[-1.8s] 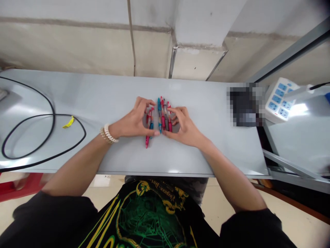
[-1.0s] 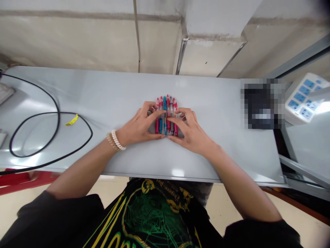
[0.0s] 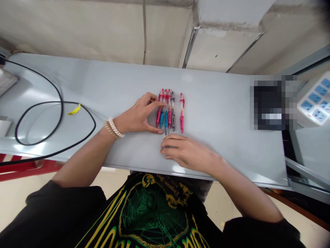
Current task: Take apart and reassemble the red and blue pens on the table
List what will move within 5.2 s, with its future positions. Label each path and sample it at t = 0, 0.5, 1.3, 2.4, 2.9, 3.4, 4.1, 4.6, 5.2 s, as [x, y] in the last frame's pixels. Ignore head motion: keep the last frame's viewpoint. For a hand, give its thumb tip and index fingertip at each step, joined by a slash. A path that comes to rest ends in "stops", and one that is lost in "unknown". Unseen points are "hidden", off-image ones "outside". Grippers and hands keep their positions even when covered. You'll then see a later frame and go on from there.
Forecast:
blue pen: [166, 130] [177, 141] [182, 135] [166, 117] [166, 117] [167, 116] [163, 111] [164, 111] [165, 110]
left hand: [162, 134]/[167, 105] [163, 133]/[167, 106] [182, 140]/[182, 129] [174, 116]/[174, 118] [171, 115]/[172, 115] [172, 112]/[164, 111] [163, 101]/[156, 106] [165, 100]/[158, 104] [160, 98]/[157, 103]
right hand: [167, 155]/[162, 155] [177, 157]/[174, 159] [196, 109]/[192, 114] [171, 123]/[168, 122] [171, 122]/[169, 122] [172, 123]/[172, 127] [176, 119]/[176, 130] [175, 122]/[170, 115] [176, 121]/[173, 114]

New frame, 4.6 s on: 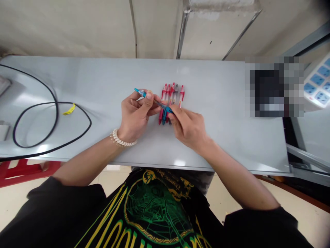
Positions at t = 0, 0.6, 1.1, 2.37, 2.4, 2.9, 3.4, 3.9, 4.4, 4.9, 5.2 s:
blue pen: [158, 103] [159, 102] [161, 103] [167, 102] [167, 102] [169, 103] [162, 104] [162, 105] [164, 105] [161, 102] [160, 102]
left hand: [157, 91]/[152, 97] [152, 89]/[150, 95] [156, 90]/[152, 98] [140, 80]/[144, 87] [139, 80]/[144, 86] [143, 81]/[150, 89] [154, 89]/[151, 97] [158, 91]/[154, 99] [160, 91]/[153, 99] [155, 88]/[151, 97] [153, 87]/[150, 96]
right hand: [170, 114]/[165, 108] [171, 112]/[168, 106] [168, 115]/[166, 106] [179, 106]/[179, 104] [179, 106]/[179, 104] [179, 106]/[181, 103] [179, 115]/[167, 112] [181, 118]/[168, 123] [170, 115]/[177, 99] [178, 109]/[179, 100] [176, 110]/[177, 102]

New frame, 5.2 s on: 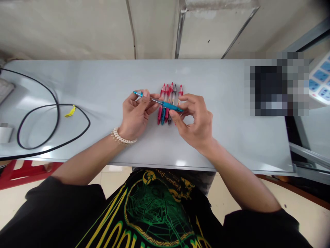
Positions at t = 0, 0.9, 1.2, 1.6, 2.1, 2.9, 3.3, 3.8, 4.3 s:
blue pen: [158, 102] [168, 85] [202, 67] [185, 83] [180, 85] [194, 73] [183, 86] stops
left hand: [151, 87]/[148, 96] [164, 106]/[161, 96] [176, 132]/[179, 125] [173, 126]/[178, 127] [173, 127]/[178, 128] [162, 111]/[165, 108] [162, 111]/[165, 110] [160, 110]/[163, 107] [161, 109]/[163, 107]
right hand: [174, 110]/[175, 102] [188, 96]/[182, 106] [211, 79]/[203, 84] [190, 90]/[190, 90] [184, 93]/[184, 92] [201, 84]/[196, 91] [188, 95]/[189, 95] [189, 100]/[187, 97] [168, 122]/[166, 114]

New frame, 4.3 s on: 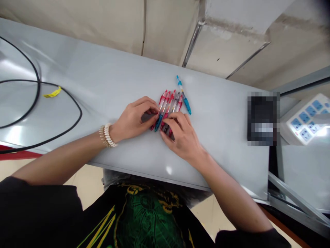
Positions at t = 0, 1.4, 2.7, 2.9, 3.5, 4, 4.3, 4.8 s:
red pen with blue grip: [162, 112] [162, 114] [183, 128] [177, 121] [158, 113] [157, 113] [158, 111] [157, 110]
red pen: [177, 112] [179, 112] [179, 119] stops
left hand: [157, 116]/[160, 114] [161, 115]/[158, 111] [160, 123]/[168, 105] [160, 116]/[165, 101] [147, 98]/[148, 95] [145, 92]/[150, 94] [143, 90]/[149, 97] [141, 89]/[148, 94]
right hand: [162, 130]/[162, 122] [160, 128]/[153, 127] [201, 133]/[199, 132] [199, 134]/[193, 127] [172, 122]/[163, 114] [172, 121]/[164, 124] [166, 123]/[161, 118] [168, 120]/[163, 111]

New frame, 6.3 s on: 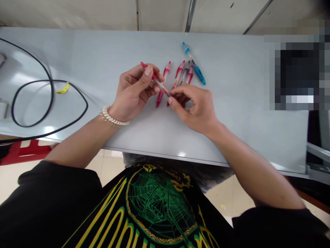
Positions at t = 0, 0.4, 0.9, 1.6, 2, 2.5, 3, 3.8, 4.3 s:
red pen with blue grip: [163, 90] [165, 92] [165, 94] [165, 96] [168, 99] stops
left hand: [153, 67]/[157, 75] [156, 71]/[160, 79] [160, 75]/[164, 81] [165, 77]/[167, 83] [170, 84]/[172, 92] stops
right hand: [168, 99]/[166, 99] [167, 102]/[168, 104] [167, 104]/[169, 106] [169, 106]/[172, 108] [170, 106]/[173, 109] [170, 106]/[174, 110] [169, 106]/[174, 109] [167, 107]/[172, 109] [166, 107]/[174, 110]

